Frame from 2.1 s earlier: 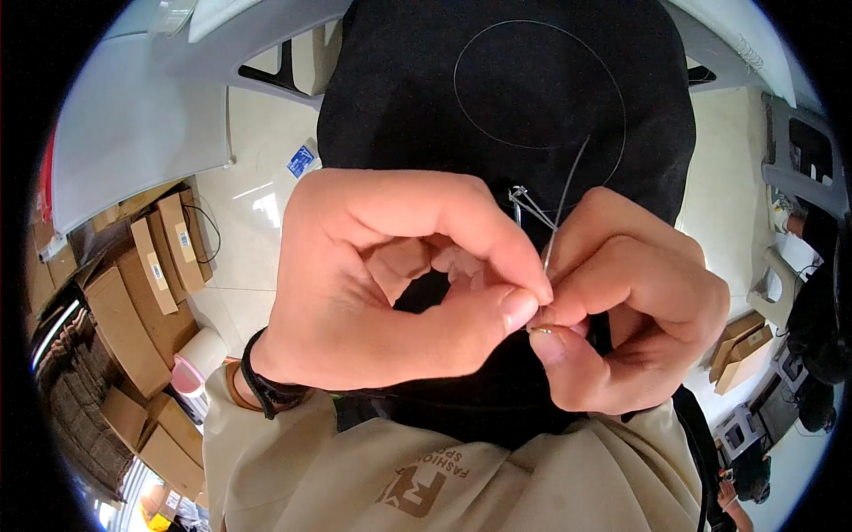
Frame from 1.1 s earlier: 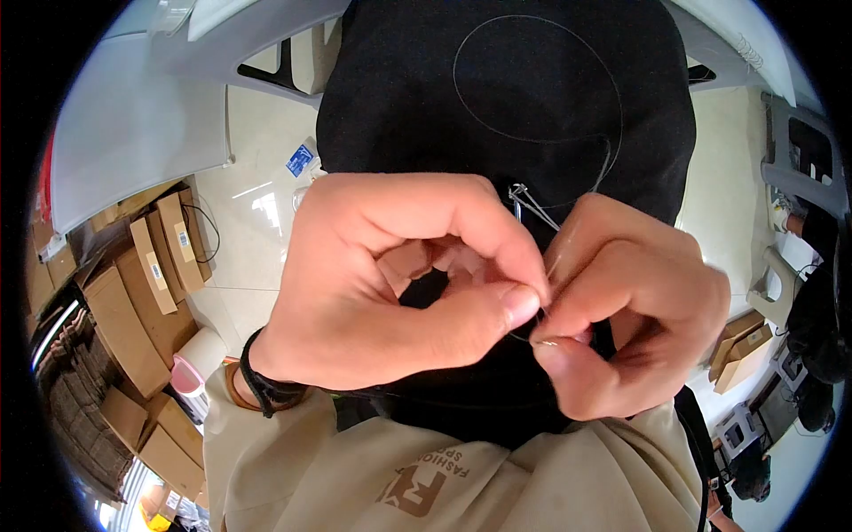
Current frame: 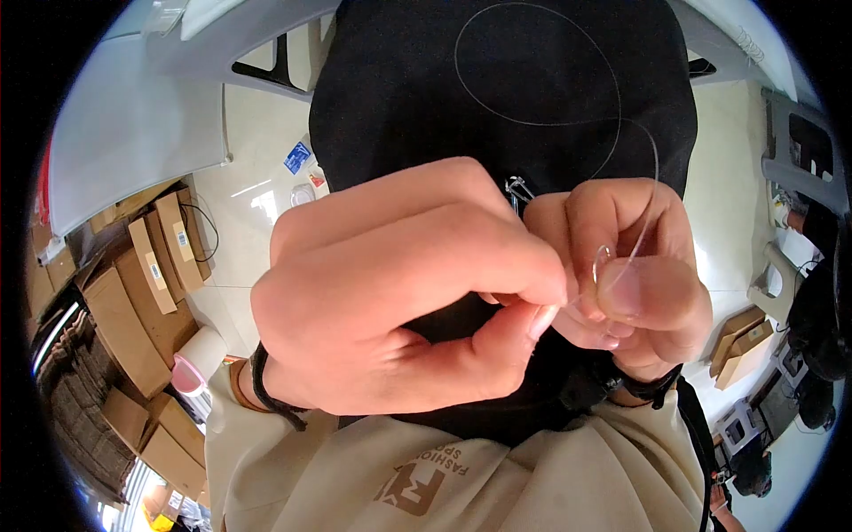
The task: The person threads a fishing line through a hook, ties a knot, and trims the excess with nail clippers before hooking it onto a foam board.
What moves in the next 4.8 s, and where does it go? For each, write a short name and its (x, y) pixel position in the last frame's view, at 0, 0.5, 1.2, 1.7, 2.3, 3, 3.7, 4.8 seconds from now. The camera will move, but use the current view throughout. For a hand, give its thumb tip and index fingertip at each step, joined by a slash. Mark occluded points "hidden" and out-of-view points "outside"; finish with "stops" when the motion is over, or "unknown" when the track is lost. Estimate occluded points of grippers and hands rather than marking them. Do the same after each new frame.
clear fishing line: (646, 133) (643, 151) (642, 131) (526, 295) (519, 373) (583, 211) (314, 208) (572, 102)
small metal fishing hook: (598, 263) (601, 334) (639, 389) hidden hidden hidden hidden hidden
left hand: (508, 291)/(538, 271) (565, 426)/(533, 398) (563, 481)/(549, 486) unknown
right hand: (596, 277)/(599, 300) (595, 366)/(599, 351) (581, 404)/(602, 385) unknown

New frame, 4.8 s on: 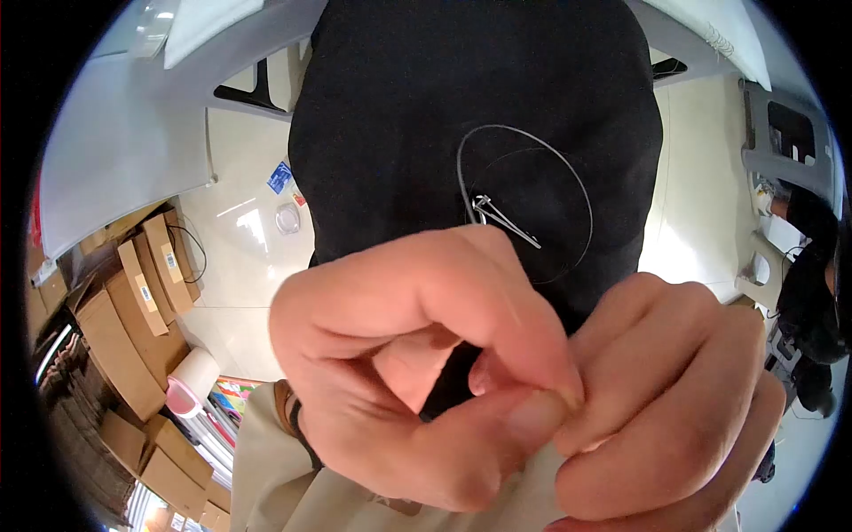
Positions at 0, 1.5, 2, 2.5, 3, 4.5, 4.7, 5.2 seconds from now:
clear fishing line: (513, 129) (540, 352) (508, 340) (508, 338) (514, 341) (530, 340) (523, 342) (562, 340)
left hand: (567, 439)/(522, 391) outside outside outside outside outside outside outside
right hand: (569, 438)/(599, 413) outside/(656, 510) outside outside/(630, 531) outside/(640, 517) outside/(670, 461) (568, 530)/(665, 448) outside/(717, 458)

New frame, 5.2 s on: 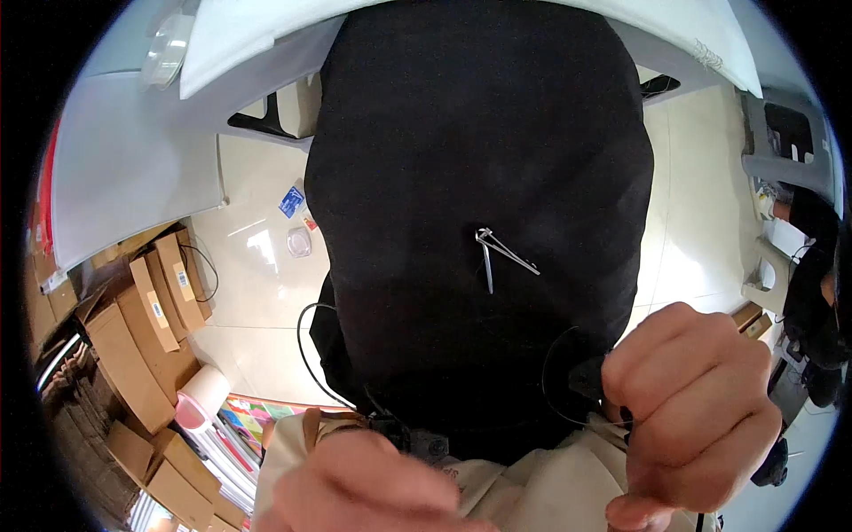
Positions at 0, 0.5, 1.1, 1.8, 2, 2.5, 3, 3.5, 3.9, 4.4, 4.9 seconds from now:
clear fishing line: (546, 362) (600, 385) (587, 304) (599, 222) (557, 83) (572, 103) (536, 60) (417, 77) (467, 115) (735, 410) (641, 461)
small metal fishing hook: hidden hidden hidden (551, 355) (541, 335) (559, 330) (560, 304) (547, 338) (552, 336) (554, 355) (553, 339)
left hand: outside (529, 481)/(504, 444) (534, 326)/(539, 295) (547, 330)/(540, 328) (533, 305)/(514, 308) (541, 319)/(526, 306) (523, 331)/(515, 293) (503, 376)/(469, 329) (526, 366)/(485, 326) (528, 351)/(491, 329) (506, 322)/(482, 309)
right hand: outside/(693, 465) (592, 435)/(651, 390) (609, 322)/(633, 270) (674, 141)/(627, 94) (739, 250)/(757, 181) (581, 333)/(600, 311) (537, 339)/(571, 334) (568, 371)/(547, 277) (565, 341)/(564, 327) (566, 358)/(574, 343) (562, 343)/(569, 328)

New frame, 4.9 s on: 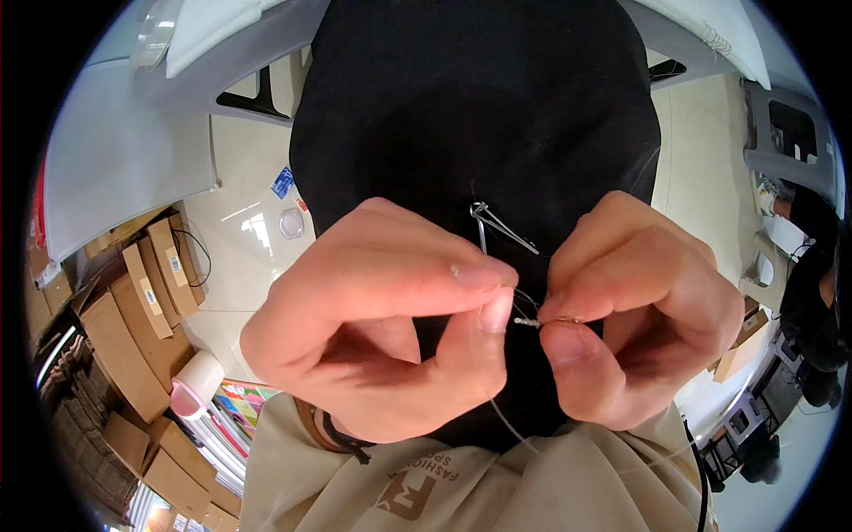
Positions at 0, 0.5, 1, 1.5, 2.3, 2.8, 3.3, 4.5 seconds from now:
clear fishing line: (652, 465) (688, 410) (650, 414) (704, 410) (491, 452) (529, 417) (440, 468) hidden
small metal fishing hook: (552, 321) (509, 312) (492, 317) (530, 338) (545, 283) (517, 292) (478, 375) hidden
left hand: (499, 298)/(470, 280) (459, 275)/(448, 240) (454, 264)/(444, 207) (498, 304)/(486, 257) (497, 288)/(485, 230) (412, 258)/(424, 222) (383, 326)/(397, 289) unknown
right hand: (563, 326)/(572, 307) (500, 302)/(551, 292) (469, 329)/(531, 288) (568, 285)/(583, 255) (584, 281)/(598, 267) (612, 291)/(626, 278) (592, 339)/(608, 317) (721, 499)/(775, 384)

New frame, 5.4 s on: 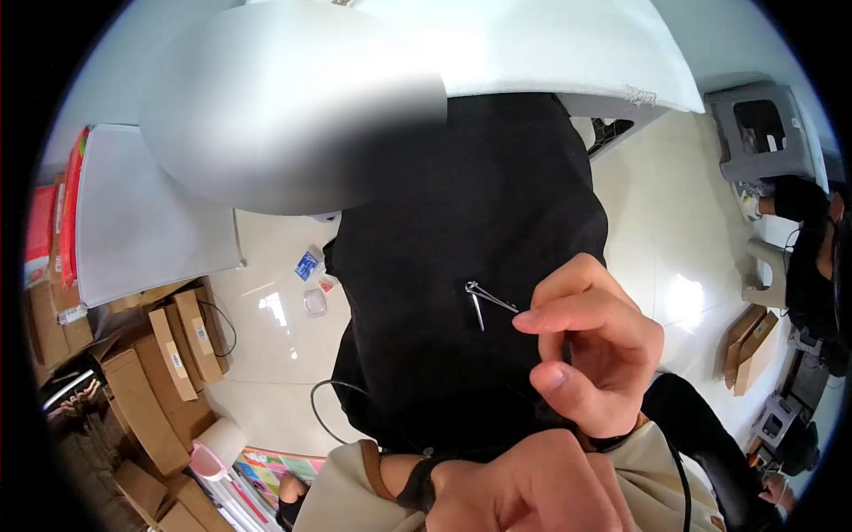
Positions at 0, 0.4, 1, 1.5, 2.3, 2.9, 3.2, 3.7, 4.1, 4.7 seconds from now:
clear fishing line: hidden hidden hidden hidden (468, 443) (539, 239) (528, 234) (543, 226) (532, 348) (534, 270)
right hand: (532, 371)/(526, 327) (517, 360)/(509, 329) (526, 362)/(519, 331) (524, 375)/(516, 348) outside/(647, 507) (656, 485)/(655, 452) (622, 477)/(626, 442) (638, 475)/(638, 433) (718, 521)/(676, 516) outside/(641, 508)

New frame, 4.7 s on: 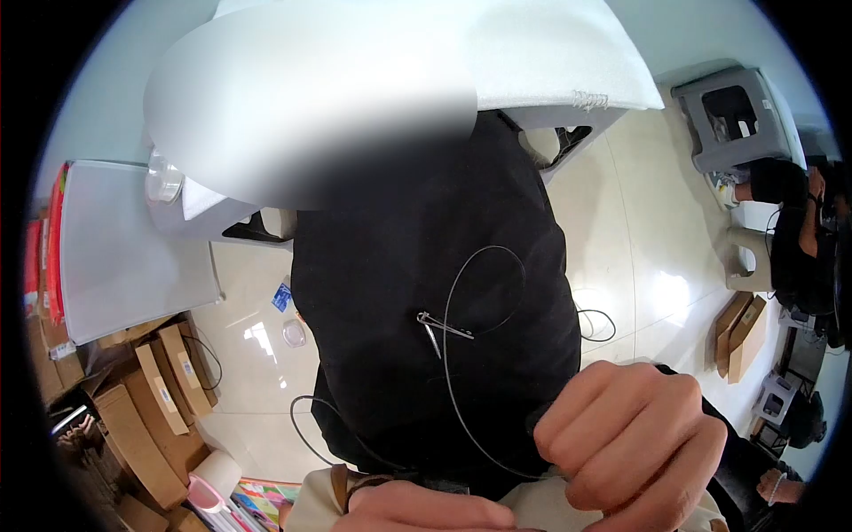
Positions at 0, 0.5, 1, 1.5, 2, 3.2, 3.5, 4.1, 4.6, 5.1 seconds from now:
clear fishing line: (447, 313) (459, 295) (422, 327) (392, 339) (366, 336) (446, 225) (441, 216) (446, 262) (422, 235) (400, 223)
left hand: outside outside outside outside outside (453, 317)/(460, 301) (474, 350)/(481, 337) (466, 336)/(469, 322) (446, 318)/(457, 299) (433, 329)/(423, 313)
right hand: outside (579, 514)/(612, 491) (596, 526)/(619, 492) (560, 527)/(608, 479) outside/(578, 495) (495, 321)/(481, 297) (488, 291)/(478, 278) (491, 331)/(480, 300) (489, 330)/(492, 314) (480, 344)/(480, 328)

